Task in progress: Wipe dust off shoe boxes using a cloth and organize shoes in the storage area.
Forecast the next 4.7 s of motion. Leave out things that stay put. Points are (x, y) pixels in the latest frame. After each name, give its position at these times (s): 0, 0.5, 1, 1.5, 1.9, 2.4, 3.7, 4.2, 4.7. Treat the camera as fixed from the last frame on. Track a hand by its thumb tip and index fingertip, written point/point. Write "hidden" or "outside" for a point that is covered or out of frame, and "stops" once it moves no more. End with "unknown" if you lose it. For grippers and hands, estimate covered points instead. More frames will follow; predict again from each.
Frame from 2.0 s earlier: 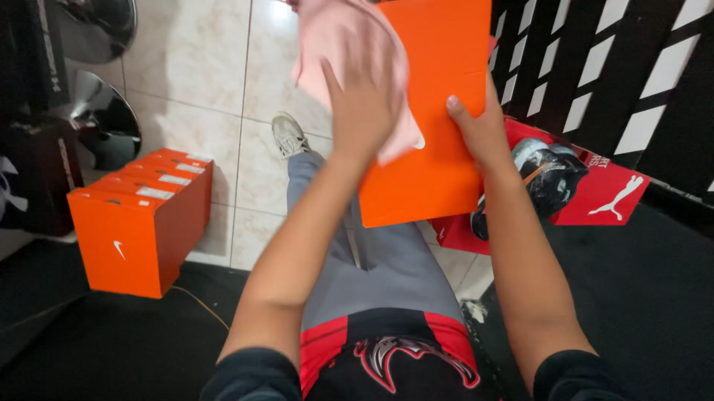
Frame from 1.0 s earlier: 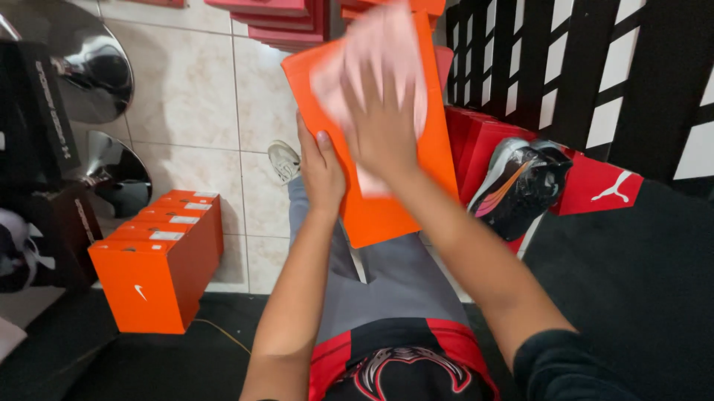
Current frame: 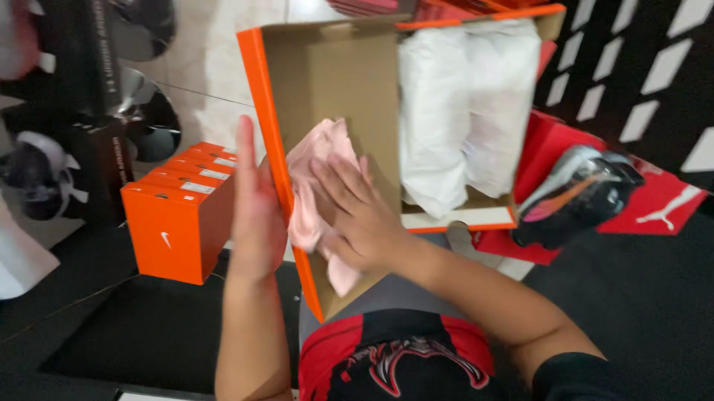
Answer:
pink cloth: (324, 200) (305, 94) (291, 102) (309, 124) (303, 115) (355, 136) (366, 75) (356, 81) (391, 82)
orange Nike shoe box: (396, 150) (372, 123) (375, 126) (374, 124) (376, 122) (386, 109) (382, 121) stops
left hand: (254, 192)/(250, 120) (258, 146)/(243, 102) (253, 143)/(238, 105) (249, 135)/(244, 100) (253, 138)/(244, 105) (255, 129)/(246, 93) (257, 129)/(248, 94) (262, 122)/(249, 84) (259, 116)/(247, 77)
right hand: (323, 230)/(311, 184) (277, 123)/(278, 65) (252, 137)/(254, 83) (280, 154)/(289, 122) (285, 135)/(286, 93) (312, 137)/(300, 113) (335, 95)/(355, 44) (337, 106)/(344, 56) (346, 116)/(372, 60)

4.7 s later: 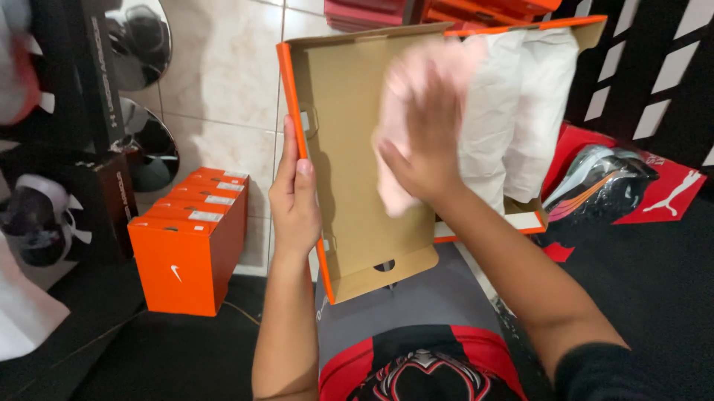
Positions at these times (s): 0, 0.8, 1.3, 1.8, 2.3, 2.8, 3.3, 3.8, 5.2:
pink cloth: (422, 111) (451, 238) (557, 294) (513, 286) (419, 309) (276, 302) (178, 290) (162, 286) (191, 276)
orange Nike shoe box: (430, 150) (435, 163) (470, 129) (443, 131) (310, 205) (175, 270) (160, 310) (157, 310) (153, 296)
left hand: (305, 159)/(289, 120) (321, 197)/(297, 133) (474, 141)/(428, 94) (450, 143)/(430, 126) (330, 279)/(289, 256) (179, 310)/(168, 304) (181, 330)/(195, 324) (177, 321)/(194, 308) (166, 311)/(185, 300)
right hand: (375, 146)/(404, 93) (455, 268)/(457, 230) (561, 267)/(535, 237) (509, 257)/(522, 216) (423, 278)/(441, 228) (249, 270)/(257, 218) (146, 274)/(139, 252) (139, 283)/(118, 254) (170, 272)/(159, 246)

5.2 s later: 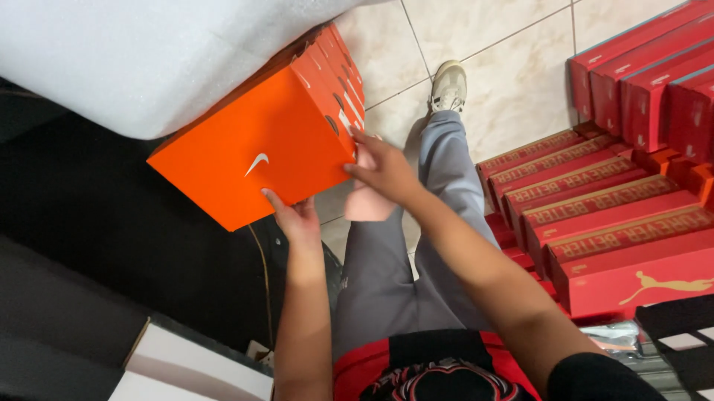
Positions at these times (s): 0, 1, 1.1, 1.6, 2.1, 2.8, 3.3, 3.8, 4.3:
pink cloth: (368, 195) (591, 161) (622, 141) outside outside outside outside outside (584, 350)
orange Nike shoe box: (257, 150) (206, 160) stops
orange Nike shoe box: outside outside outside outside outside outside outside outside (668, 327)
left hand: (264, 183)/(278, 180) (572, 175)/(567, 129) (613, 156)/(603, 112) (625, 22)/outside outside outside outside outside outside
right hand: (344, 168)/(349, 126) (622, 145)/(653, 105) (645, 132)/(661, 105) outside outside outside outside outside (592, 366)/(571, 347)

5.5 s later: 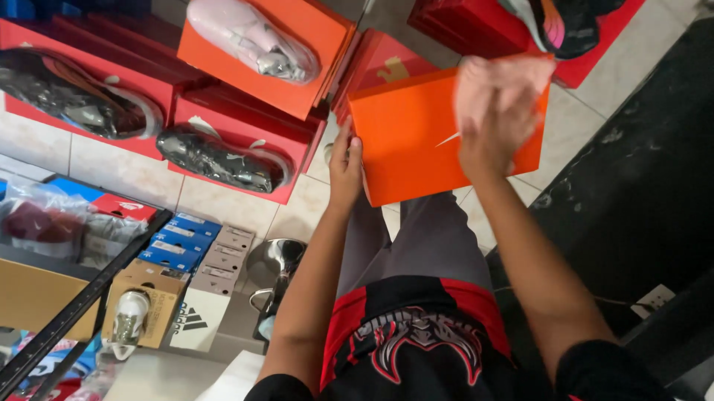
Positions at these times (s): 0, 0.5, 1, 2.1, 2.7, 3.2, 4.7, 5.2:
pink cloth: (499, 100) (517, 89) (501, 101) (506, 72) (501, 62) (451, 63) (504, 61) (504, 115)
left hand: (354, 142)/(348, 121) (332, 152)/(344, 130) (303, 158)/(316, 130) (382, 133)/(340, 113) (383, 132)/(342, 123) (381, 131)/(342, 123) (379, 131)/(342, 120) (364, 130)/(355, 110)
right hand: (457, 124)/(482, 93) (472, 107)/(507, 75) (460, 119)/(480, 89) (466, 87)/(494, 58) (458, 66)/(447, 66) (428, 67)/(393, 64) (474, 47)/(458, 47) (466, 110)/(482, 101)

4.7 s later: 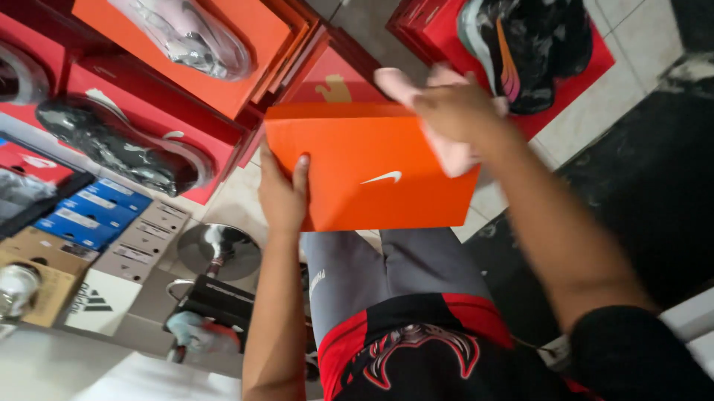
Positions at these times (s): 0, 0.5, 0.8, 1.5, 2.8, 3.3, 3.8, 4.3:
pink cloth: (444, 117) (435, 172) (334, 168) (449, 175) (467, 141) (463, 167) (451, 233) (370, 225)
orange Nike shoe box: (374, 169) (381, 170) (380, 169) (378, 164) (356, 165) (350, 161) (353, 155) (362, 145)
left hand: (304, 159)/(266, 135) (281, 157)/(280, 129) (274, 156)/(266, 126) (285, 151)/(268, 123) (286, 151)/(254, 136) (278, 150)/(242, 132) (279, 143)/(244, 126) (289, 141)/(248, 121)
right hand: (413, 96)/(404, 87) (397, 159)/(419, 151) (323, 186)/(330, 151) (410, 182)/(431, 157) (465, 146)/(464, 120) (463, 174)/(463, 146) (457, 230)/(444, 213) (383, 214)/(382, 197)

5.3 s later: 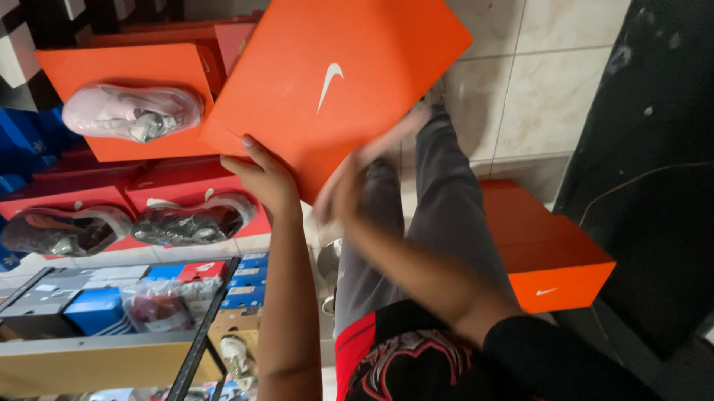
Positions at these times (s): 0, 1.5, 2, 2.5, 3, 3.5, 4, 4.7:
pink cloth: (368, 162) (242, 194) (231, 136) (221, 133) (189, 142) outside outside (325, 12)
orange Nike shoe box: (332, 84) (300, 85) (322, 75) (323, 82) (328, 70) (332, 89) (331, 101) (316, 83)
left hand: (246, 136)/(213, 148) (259, 219)/(243, 212) (242, 142)/(218, 123) (223, 141)/(213, 117) (224, 146)/(198, 139) outside outside outside
right hand: (357, 153)/(364, 144) (311, 146)/(294, 111) (312, 118)/(298, 53) (313, 118)/(298, 55) (344, 117)/(313, 67) (366, 116)/(349, 89) (375, 109)/(360, 93) (349, 110)/(335, 83)

